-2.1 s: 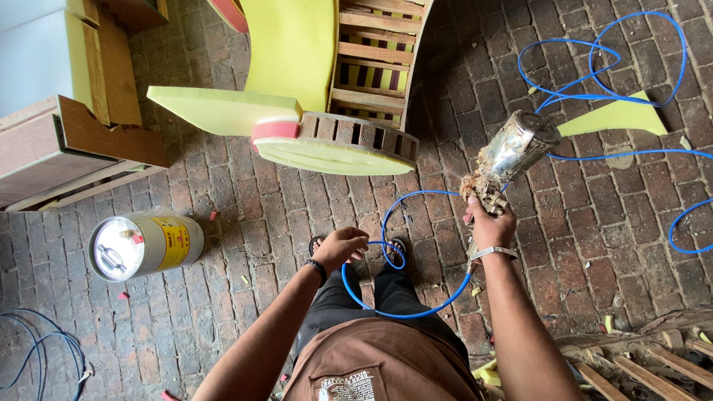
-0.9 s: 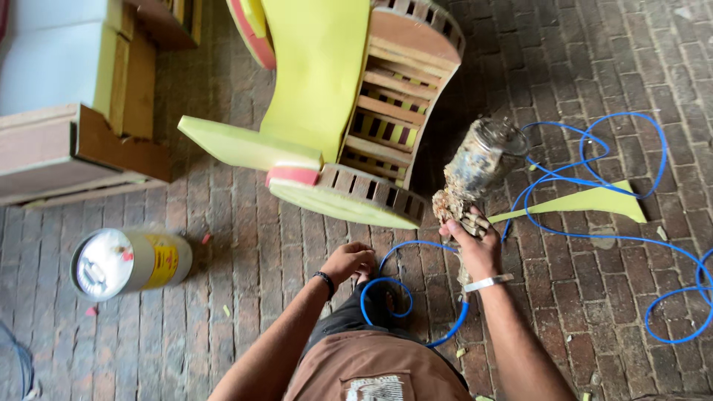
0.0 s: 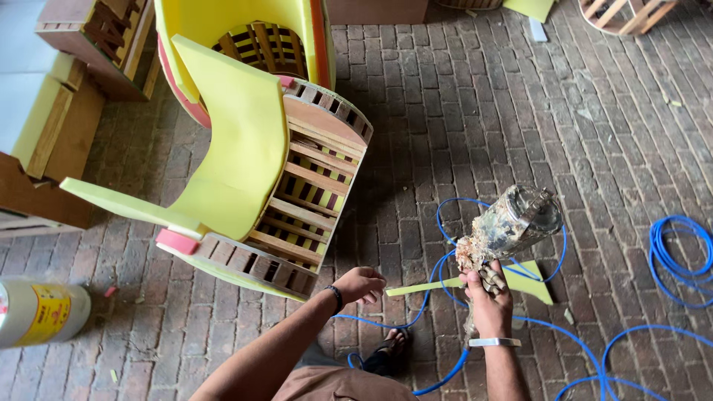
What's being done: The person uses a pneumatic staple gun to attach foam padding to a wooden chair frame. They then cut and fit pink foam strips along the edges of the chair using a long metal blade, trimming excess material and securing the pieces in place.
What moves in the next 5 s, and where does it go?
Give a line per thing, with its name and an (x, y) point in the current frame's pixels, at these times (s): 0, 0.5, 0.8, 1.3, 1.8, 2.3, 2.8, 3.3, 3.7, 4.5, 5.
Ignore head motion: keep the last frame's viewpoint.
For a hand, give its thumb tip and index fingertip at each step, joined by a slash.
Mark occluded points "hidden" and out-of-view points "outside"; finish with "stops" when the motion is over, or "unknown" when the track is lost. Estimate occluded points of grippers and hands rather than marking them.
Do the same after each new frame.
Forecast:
glue spray gun with metal cup: (507, 231) (446, 137) (413, 67) (337, 20) (318, 14) (331, 20) (342, 23) (355, 31) (364, 40) (381, 46) (392, 58)
bright blue air hose: (448, 376) (462, 283) (441, 200) (397, 135) (395, 106) (409, 104) (415, 107) (419, 113) (429, 119) (436, 127) (446, 136)
left hand: (384, 280)/(385, 282) (377, 211)/(378, 214) (367, 161)/(368, 166) (315, 154)/(318, 159) (320, 157)/(322, 161) (321, 149)/(323, 152) (326, 148)/(327, 151) (326, 144)/(328, 148) (330, 143)/(331, 148) (338, 145)/(339, 150) (343, 146)/(344, 150)
right hand: (472, 273)/(482, 258) (437, 187)/(436, 179) (408, 117)/(409, 110) (346, 62)/(342, 56) (332, 48)/(330, 46) (347, 52)/(345, 50) (357, 57)/(354, 56) (366, 63)/(364, 59) (376, 71)/(374, 69) (388, 79)/(388, 78) (401, 87)/(401, 85)

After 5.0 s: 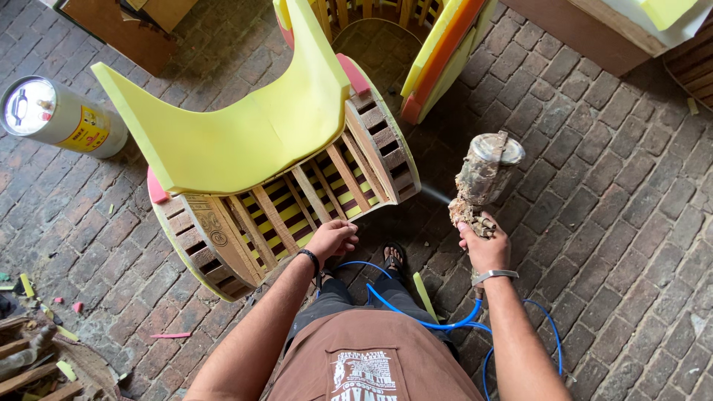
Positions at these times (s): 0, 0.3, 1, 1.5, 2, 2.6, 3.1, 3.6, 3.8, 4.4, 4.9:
glue spray gun with metal cup: (482, 180) (484, 190) (498, 190) (496, 145) (393, 161) (13, 356) outside outside outside outside outside
bright blue air hose: (455, 325) (458, 334) (457, 332) (459, 303) (415, 300) (257, 390) (156, 390) (10, 330) outside outside outside
left hand: (353, 228)/(354, 230) (362, 228)/(362, 231) (363, 231)/(363, 233) (353, 233)/(354, 235) (297, 269)/(301, 268) (171, 379)/(179, 373) outside outside outside outside outside
right hand: (462, 224)/(467, 218) (463, 232)/(465, 227) (468, 231)/(470, 228) (467, 195)/(469, 188) (386, 206)/(386, 199) (133, 344)/(123, 319) (14, 368)/(6, 337) outside outside outside outside

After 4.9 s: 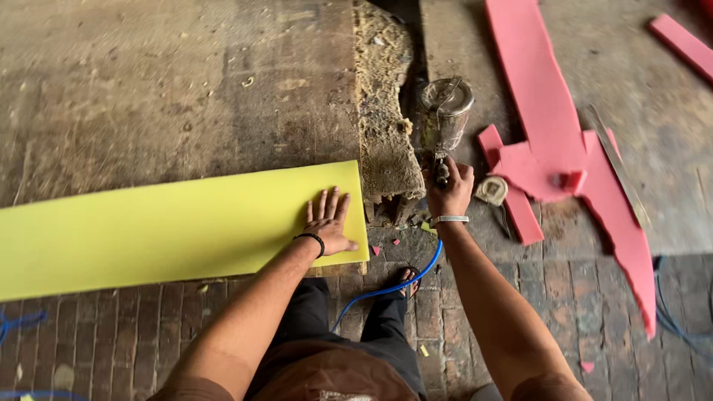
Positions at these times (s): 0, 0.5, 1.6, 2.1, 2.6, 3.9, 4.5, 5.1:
glue spray gun with metal cup: (446, 125) (428, 114) (425, 136) (425, 136) (425, 136) hidden hidden hidden
bright blue air hose: (407, 283) (404, 266) (254, 282) stops
left hand: (356, 247)/(347, 193) (347, 251)/(338, 196) (335, 230)/(322, 189) (570, 236)/(569, 229) (643, 238)/(632, 230) outside outside outside
right hand: (427, 171)/(446, 155) (411, 159)/(432, 142) (629, 258)/(644, 249) outside outside outside outside outside

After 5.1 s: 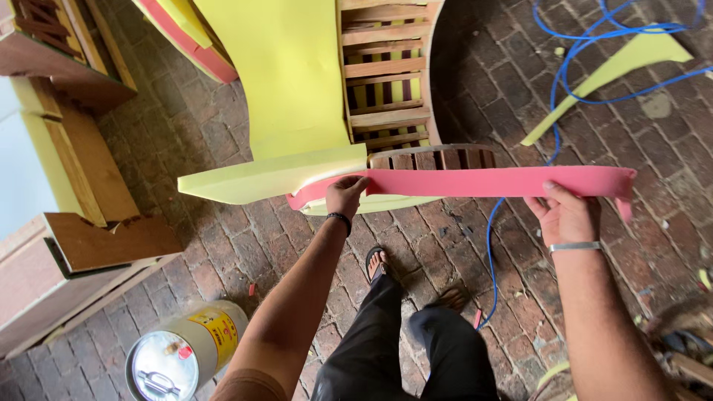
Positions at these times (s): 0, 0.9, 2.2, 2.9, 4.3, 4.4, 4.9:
long pink foam strip: (490, 183) (568, 162) (429, 168) (432, 170) (428, 181) (427, 182) (424, 185)
left hand: (371, 172)/(369, 174) (537, 185)/(547, 184) (357, 182)/(352, 184) (386, 191)/(376, 173) (492, 194)/(490, 173) (493, 195)/(490, 173) (491, 200)/(486, 181)
right hand: (549, 185)/(559, 172) (589, 239)/(582, 233) (490, 156)/(482, 150) (483, 165)/(481, 161) (496, 172)/(492, 171) (494, 171)/(493, 171) (486, 169)/(484, 176)

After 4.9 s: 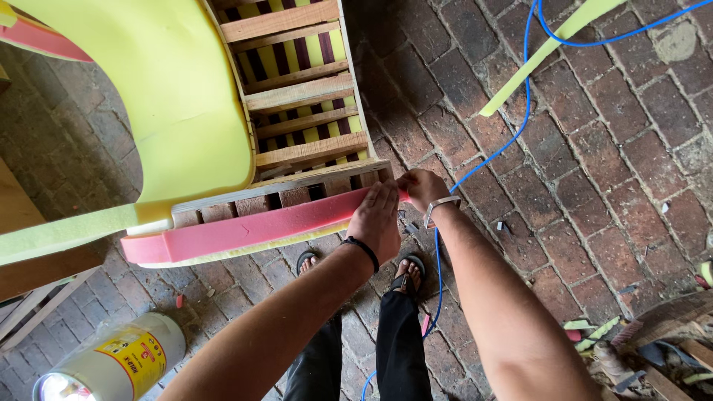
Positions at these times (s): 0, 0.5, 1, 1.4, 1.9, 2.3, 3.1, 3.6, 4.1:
long pink foam strip: (284, 222) (279, 216) (280, 217) (283, 206) stops
pink foam strip offcut: hidden (469, 254) (429, 267) (452, 227) (444, 248) (392, 225) (312, 167) (311, 163) (315, 157)
left hand: (393, 227)/(392, 196) (394, 230)/(395, 187) (379, 227)/(401, 187) (417, 247)/(415, 203) (331, 300)/(326, 278) (279, 261)/(282, 231) (173, 190)/(182, 188) (188, 207)/(182, 189) (175, 204)/(178, 194)
right hand: (394, 176)/(396, 183) (445, 211)/(449, 224) (407, 198)/(410, 207) (470, 175)/(459, 189) (608, 199)/(587, 208) (453, 212)/(440, 183) (347, 154)/(351, 151) (334, 157)/(341, 130) (322, 159)/(334, 130)

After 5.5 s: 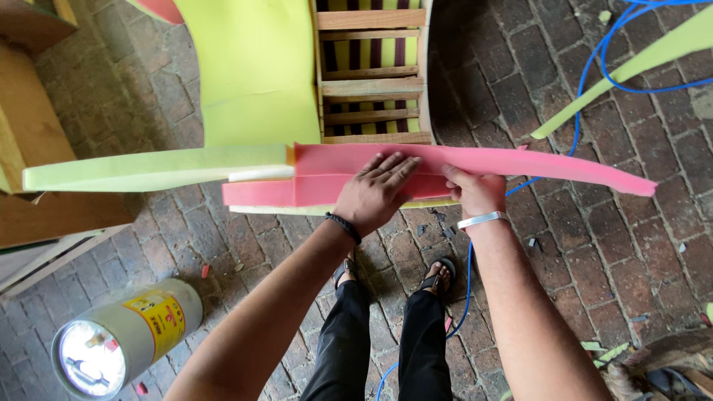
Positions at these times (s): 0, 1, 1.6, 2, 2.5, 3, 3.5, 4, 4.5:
pink foam strip offcut: (468, 160) (409, 166) (400, 172) (394, 171) (392, 169) (390, 170) (392, 163) (366, 180) (395, 179)
left hand: (408, 196)/(409, 159) (450, 199)/(470, 161) (456, 204)/(485, 169) (460, 199)/(481, 167) (462, 195)/(484, 167) (462, 200)/(479, 175) (351, 187)/(324, 139) (358, 206)/(335, 158) (358, 207)/(337, 160)
right hand: (451, 167)/(459, 161) (487, 155)/(495, 153) (482, 167)/(487, 165) (494, 159)/(499, 160) (498, 157)/(496, 159) (488, 169)/(496, 169) (455, 168)/(476, 147) (365, 195)/(388, 156) (470, 160)/(486, 160)

